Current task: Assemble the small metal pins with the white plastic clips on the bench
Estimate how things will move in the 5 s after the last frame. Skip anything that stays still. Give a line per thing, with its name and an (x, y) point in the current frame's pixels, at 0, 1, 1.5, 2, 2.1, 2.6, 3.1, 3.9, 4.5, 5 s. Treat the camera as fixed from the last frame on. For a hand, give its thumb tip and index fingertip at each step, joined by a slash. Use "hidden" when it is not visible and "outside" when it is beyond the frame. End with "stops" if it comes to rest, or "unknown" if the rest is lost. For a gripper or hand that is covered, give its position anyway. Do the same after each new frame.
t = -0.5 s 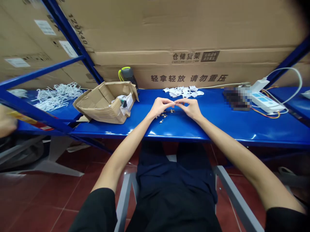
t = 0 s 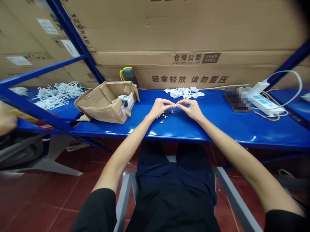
left hand: (177, 106)/(176, 106) (167, 106)/(168, 107) (166, 111)/(166, 112) (160, 105)/(159, 106) (161, 101)/(160, 104) (170, 103)/(170, 106) (170, 104)/(169, 106) (170, 104)/(170, 106) (147, 99)/(151, 97) (152, 102)/(153, 103)
right hand: (176, 104)/(176, 106) (174, 108)/(172, 110) (174, 108)/(172, 109) (174, 109)/(173, 110) (173, 110)/(172, 111) (175, 110)/(174, 111) (175, 113)/(174, 113) (182, 105)/(179, 105) (190, 111)/(186, 109) (190, 110)/(187, 109)

